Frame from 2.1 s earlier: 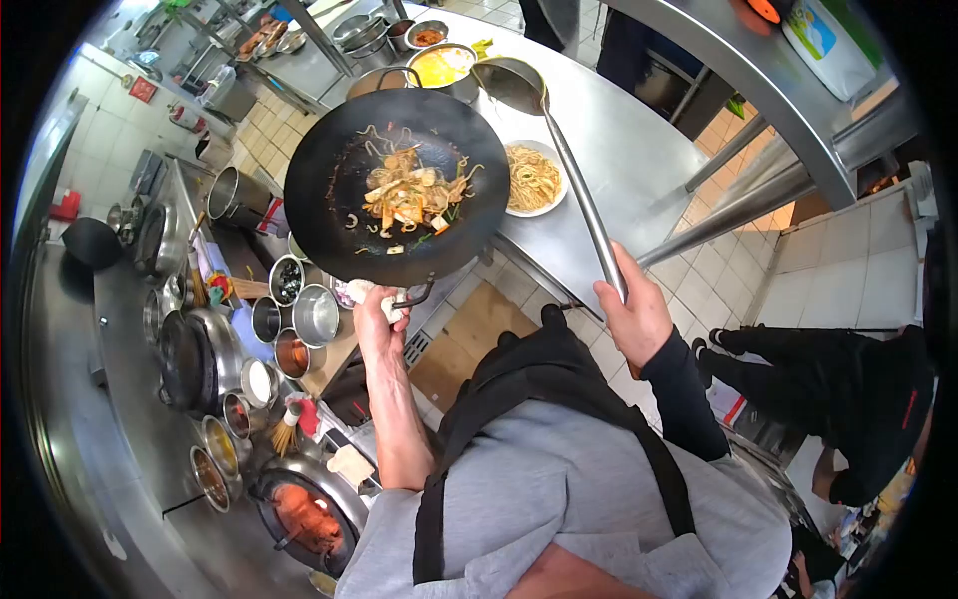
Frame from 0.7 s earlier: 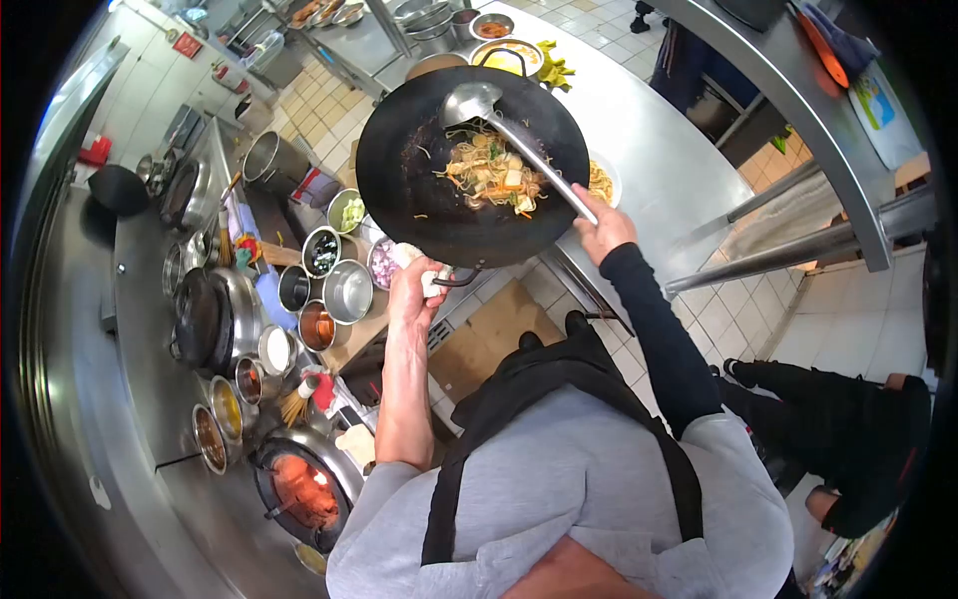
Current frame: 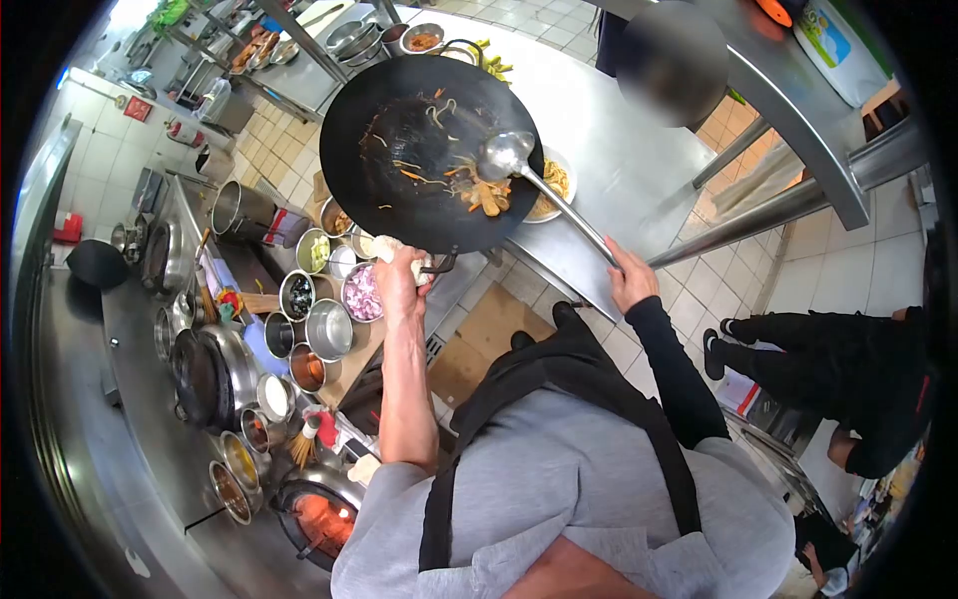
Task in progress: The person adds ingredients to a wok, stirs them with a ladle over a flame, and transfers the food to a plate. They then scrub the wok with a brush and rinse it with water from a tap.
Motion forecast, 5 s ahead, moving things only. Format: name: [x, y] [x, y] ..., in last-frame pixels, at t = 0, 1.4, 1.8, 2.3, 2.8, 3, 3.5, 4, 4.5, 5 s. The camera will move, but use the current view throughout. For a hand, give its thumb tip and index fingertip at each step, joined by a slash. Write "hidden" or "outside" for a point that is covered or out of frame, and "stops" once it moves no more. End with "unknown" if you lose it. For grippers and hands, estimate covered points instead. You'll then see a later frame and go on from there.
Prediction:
black wok: [431, 154] [432, 142] [434, 146] [430, 141] [429, 139] [431, 136] [391, 131] [337, 302] [324, 506] [336, 533]
long steel ladle: [546, 190] [440, 139] [515, 131] [542, 154] [556, 185] [546, 188] [591, 210] [608, 210] [608, 209] [496, 241]
white cloth: [401, 258] [400, 247] [406, 246] [405, 239] [403, 236] [404, 236] [377, 241] [377, 428] [385, 551] [380, 557]
left hand: [416, 250]/[411, 248] [420, 240]/[419, 240] [422, 237]/[419, 237] [423, 231]/[417, 231] [423, 227]/[412, 227] [423, 228]/[412, 227] [405, 234]/[392, 233] [371, 411]/[380, 412] [366, 546]/[371, 540] [367, 557]/[374, 553]
right hand: [613, 268]/[608, 237] [524, 223]/[513, 187] [581, 208]/[574, 173] [612, 232]/[601, 196] [632, 261]/[621, 229] [593, 266]/[593, 235] [635, 301]/[640, 274] [647, 301]/[644, 279] [639, 300]/[634, 280] [528, 332]/[523, 309]

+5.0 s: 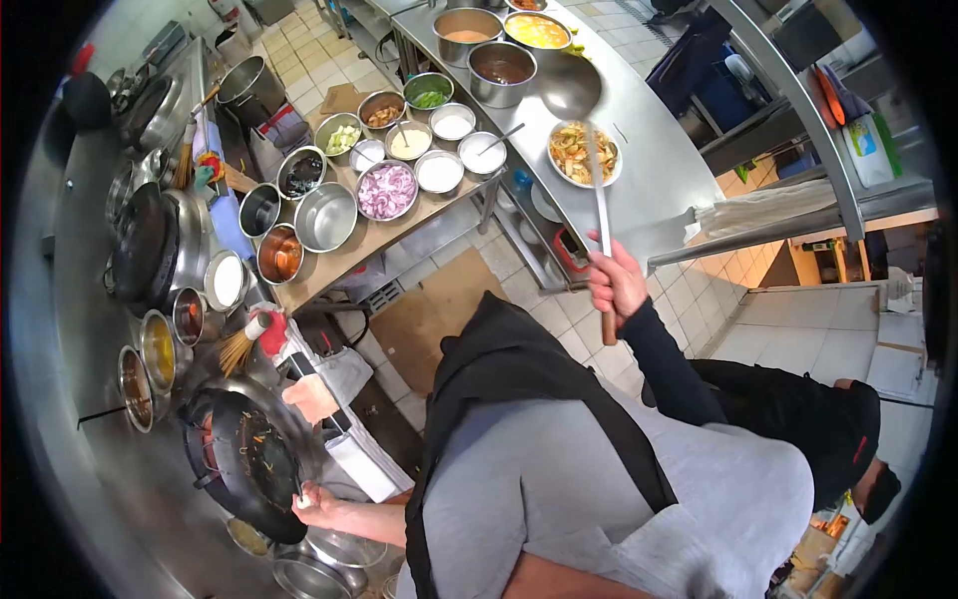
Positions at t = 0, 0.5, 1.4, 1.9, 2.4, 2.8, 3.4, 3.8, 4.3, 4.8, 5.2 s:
long steel ladle: [594, 165] [215, 349] [217, 507] [227, 555] [280, 591] [213, 547] [201, 548] outside [280, 585] [267, 592] [208, 504]
white cloth: [304, 499] [280, 453] [306, 450] [527, 361] [509, 398] [495, 425] [475, 505] [493, 467] [534, 393] [512, 516] [389, 573]
left hand: [289, 496]/[298, 493] [267, 448]/[272, 450] [289, 443]/[303, 444] [509, 379]/[520, 377] [431, 469]/[439, 474] [484, 418]/[495, 416] [460, 504]/[466, 500] [477, 469]/[485, 465] [519, 390]/[526, 385] [498, 521]/[505, 519] [376, 577]/[374, 569]
right hand: [594, 254]/[589, 235] [326, 347]/[319, 340] [234, 521]/[233, 518] [242, 527]/[231, 525] [270, 576]/[279, 578] [193, 513]/[208, 523] [237, 528]/[234, 521] outside [309, 578]/[310, 573] [271, 574]/[277, 576] [210, 486]/[213, 486]

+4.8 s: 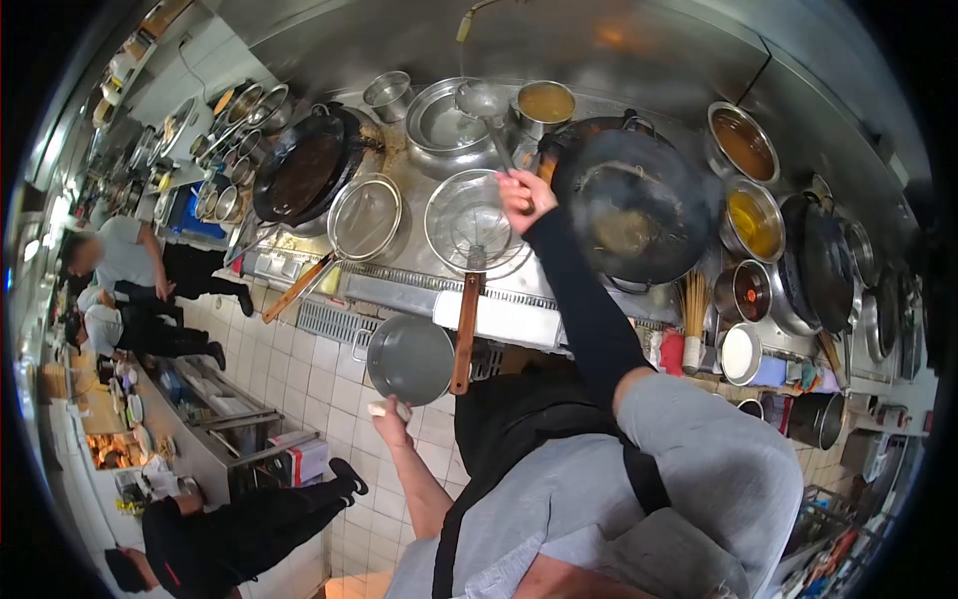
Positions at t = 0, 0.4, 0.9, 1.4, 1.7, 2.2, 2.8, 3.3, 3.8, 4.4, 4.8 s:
long steel ladle: [497, 139] [629, 203] [596, 242] [596, 234] [537, 219] [485, 291] [493, 299] [489, 306] [487, 303] [495, 314] [497, 292]
white cloth: [389, 409] [428, 316] [594, 271] [604, 265] [574, 311] [528, 353] [508, 388] [493, 396] [490, 408] [515, 393] [535, 387]
bamboo wok brush: [693, 317] [697, 314] [699, 312] [723, 252] [642, 227] [622, 168] [592, 211] [591, 223] [610, 247] [669, 218] [658, 238]
left hand: [394, 397]/[390, 397] [434, 303]/[441, 296] [605, 257]/[607, 274] [621, 261]/[613, 270] [592, 317]/[568, 295] [542, 355]/[520, 347] [521, 380]/[515, 383] [512, 394]/[499, 385] [507, 399]/[497, 395] [535, 387]/[525, 384] [551, 384]/[543, 374]
right hand: [512, 170]/[507, 175] [648, 233]/[646, 240] [687, 340]/[702, 333] [723, 315]/[733, 293] [648, 236]/[647, 230] [621, 195]/[626, 193] [615, 219]/[620, 214] [616, 227]/[620, 223] [634, 254]/[637, 248] [670, 226]/[668, 216] [669, 274]/[664, 262]

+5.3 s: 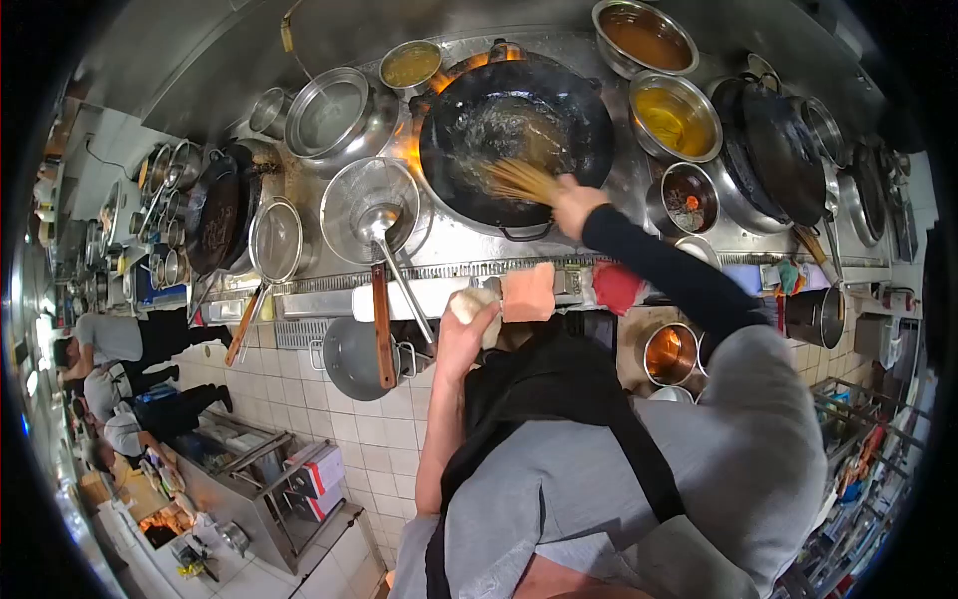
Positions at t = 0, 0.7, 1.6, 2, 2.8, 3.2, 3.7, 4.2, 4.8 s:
white cloth: [474, 308] [544, 235] [471, 349] [465, 347] [460, 346] [456, 343] [463, 339] [460, 334] [402, 326]
bamboo wok brush: [528, 183] [578, 114] [477, 190] [468, 175] [459, 131] [465, 109] [463, 151] [499, 158] [526, 176]
left hand: [495, 305]/[487, 295] [555, 244]/[537, 226] [488, 344]/[474, 341] [480, 342]/[469, 337] [477, 342]/[466, 339] [475, 340]/[466, 337] [477, 336]/[471, 333] [476, 332]/[467, 326] [417, 324]/[412, 316]
right hand: [561, 210]/[555, 200] [596, 144]/[591, 132] [502, 209]/[503, 199] [494, 197]/[496, 192] [481, 154]/[487, 149] [485, 142]/[489, 133] [489, 176]/[491, 168] [524, 191]/[524, 181] [557, 210]/[551, 195]

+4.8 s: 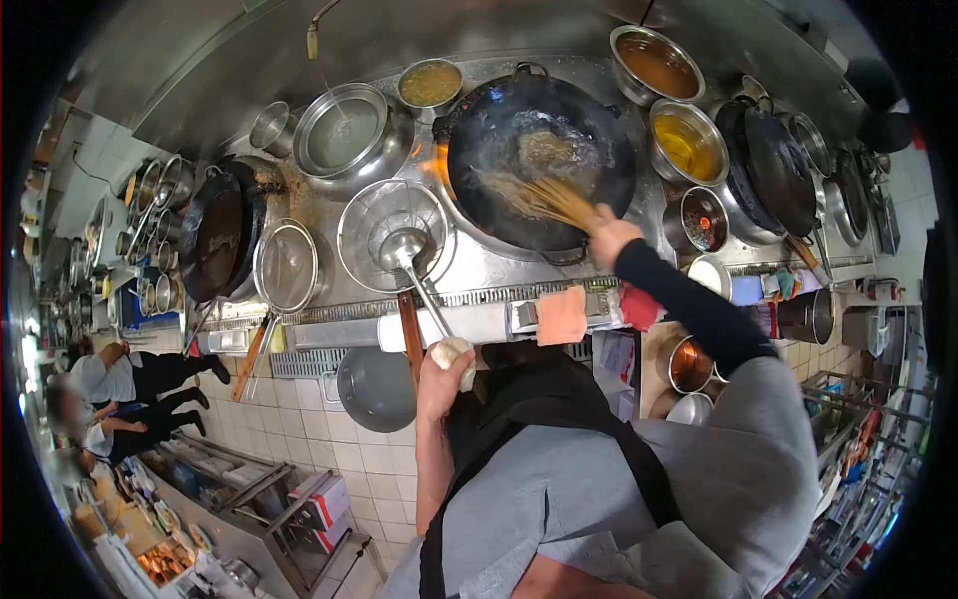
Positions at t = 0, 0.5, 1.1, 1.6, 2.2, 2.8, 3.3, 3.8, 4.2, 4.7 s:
white cloth: [454, 356] [439, 351] [426, 351] [458, 347] [496, 351] [515, 361] [513, 358] [491, 362] [489, 347] [495, 350]
bamboo wok brush: [566, 204] [545, 211] [545, 209] [550, 206] [598, 195] [590, 219] [579, 217] [599, 205] [552, 189] [540, 178]
left hand: [472, 354]/[461, 346] [456, 348]/[450, 339] [442, 347]/[438, 341] [475, 343]/[469, 337] [514, 346]/[507, 344] [534, 355]/[526, 349] [534, 349]/[521, 344] [510, 355]/[502, 352] [504, 340]/[500, 337] [505, 336]/[507, 337]
right hand: [597, 237]/[589, 222] [577, 241]/[575, 233] [577, 246]/[572, 225] [573, 237]/[572, 222] [621, 222]/[616, 215] [600, 245]/[594, 237] [595, 240]/[586, 230] [627, 234]/[621, 227] [572, 219]/[568, 207] [560, 208]/[559, 193]

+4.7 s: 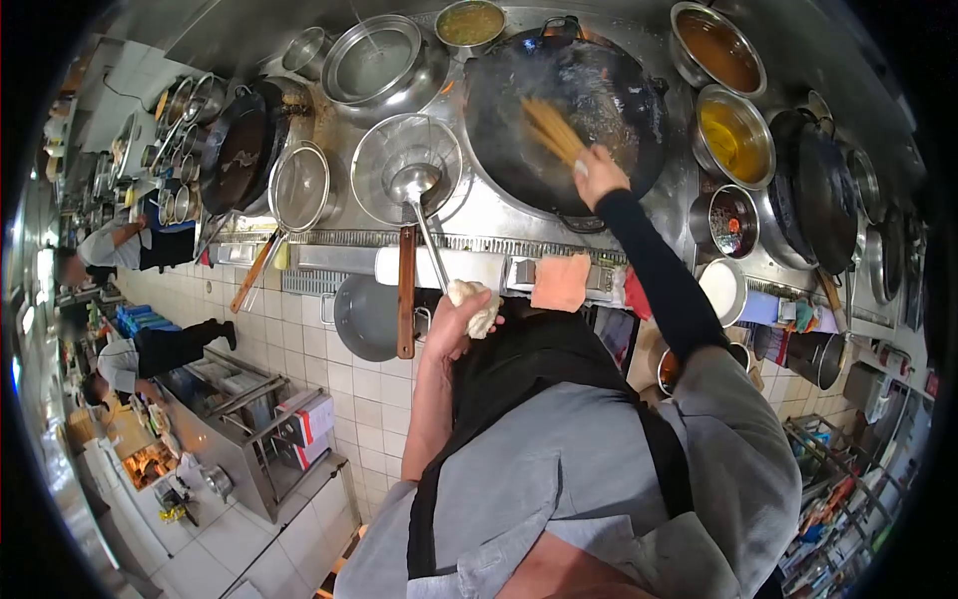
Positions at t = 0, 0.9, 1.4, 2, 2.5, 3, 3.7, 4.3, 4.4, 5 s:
black wok: [566, 123] [575, 126] [578, 156] [608, 145] [627, 159] [578, 141] [539, 146] stops
long steel ladle: [428, 237] [447, 252] [447, 252] [447, 252] [447, 252] [447, 252] [426, 255] [392, 96] [387, 91] [486, 111]
white cloth: [474, 304] [566, 242] [526, 252] [537, 208] [535, 257] [529, 224] [383, 337] [351, 389] [355, 394] [374, 334]
bamboo wok brush: [557, 135] [693, 189] [676, 277] [674, 266] [663, 246] [667, 283] [655, 259] [655, 259] [655, 259] hidden
left hand: [486, 292]/[491, 293] [554, 215]/[575, 229] [538, 246]/[537, 247] [551, 222]/[536, 208] [554, 262]/[532, 244] [553, 223]/[539, 220] [384, 324]/[393, 324] [342, 378]/[354, 377] [348, 382]/[359, 381] [356, 325]/[381, 318]
right hand: [578, 172]/[580, 155] [710, 242]/[720, 218] [674, 314]/[685, 295] [676, 266]/[667, 267] [666, 236]/[656, 238] [651, 306]/[665, 286] [443, 322]/[450, 325] [390, 148]/[403, 144] [382, 136]/[385, 139] [516, 156]/[505, 165]

